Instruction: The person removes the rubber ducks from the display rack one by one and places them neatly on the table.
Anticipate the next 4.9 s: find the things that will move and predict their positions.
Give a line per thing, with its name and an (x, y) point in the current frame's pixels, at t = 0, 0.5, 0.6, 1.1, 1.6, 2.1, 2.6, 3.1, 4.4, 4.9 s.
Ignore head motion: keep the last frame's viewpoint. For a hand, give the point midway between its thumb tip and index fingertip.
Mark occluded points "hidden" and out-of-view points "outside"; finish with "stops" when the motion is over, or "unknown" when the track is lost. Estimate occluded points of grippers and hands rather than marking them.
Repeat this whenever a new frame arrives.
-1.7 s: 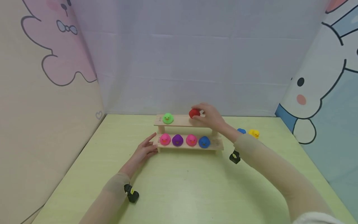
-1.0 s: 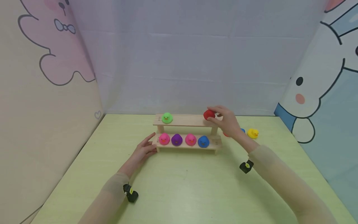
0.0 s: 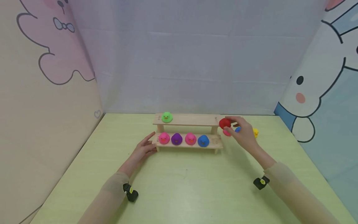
red rubber duck: (225, 123) (229, 129) (230, 130) (232, 136) (231, 139) (230, 142) stops
right hand: (224, 123) (230, 129) (231, 130) (231, 136) (230, 139) (231, 141) (229, 143) (229, 144) (230, 143) (231, 140)

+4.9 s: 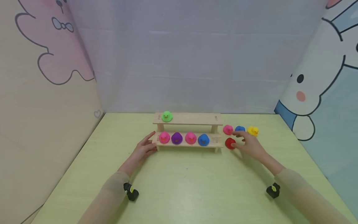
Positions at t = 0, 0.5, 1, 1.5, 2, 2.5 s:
right hand: (231, 139) (230, 126) (211, 117) (188, 112) (173, 111) (165, 112)

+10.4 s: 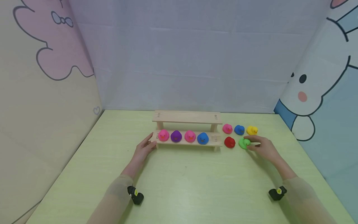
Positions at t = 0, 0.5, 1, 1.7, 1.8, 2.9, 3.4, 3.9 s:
right hand: (244, 142) (246, 140) (246, 139) (236, 132) (231, 132) (203, 137) stops

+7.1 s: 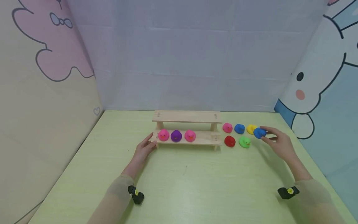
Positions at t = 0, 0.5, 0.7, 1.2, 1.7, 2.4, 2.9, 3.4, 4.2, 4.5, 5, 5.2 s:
blue rubber duck: (260, 133) (260, 137) (259, 138) (259, 141) stops
right hand: (261, 131) (261, 135) (261, 136) (260, 139) (259, 141) (259, 141) (258, 141) (259, 136) (234, 131) (221, 132) (204, 133) (197, 133)

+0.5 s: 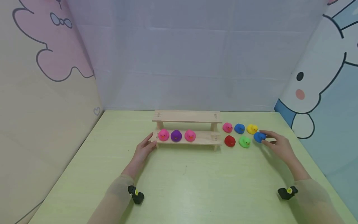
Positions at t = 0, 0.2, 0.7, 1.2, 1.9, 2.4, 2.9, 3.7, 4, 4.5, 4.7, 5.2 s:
right hand: (261, 135) (261, 136) (260, 138) (259, 141) (259, 141) (258, 140) (259, 136) (234, 131) (221, 132) (204, 132) (197, 133) (189, 134)

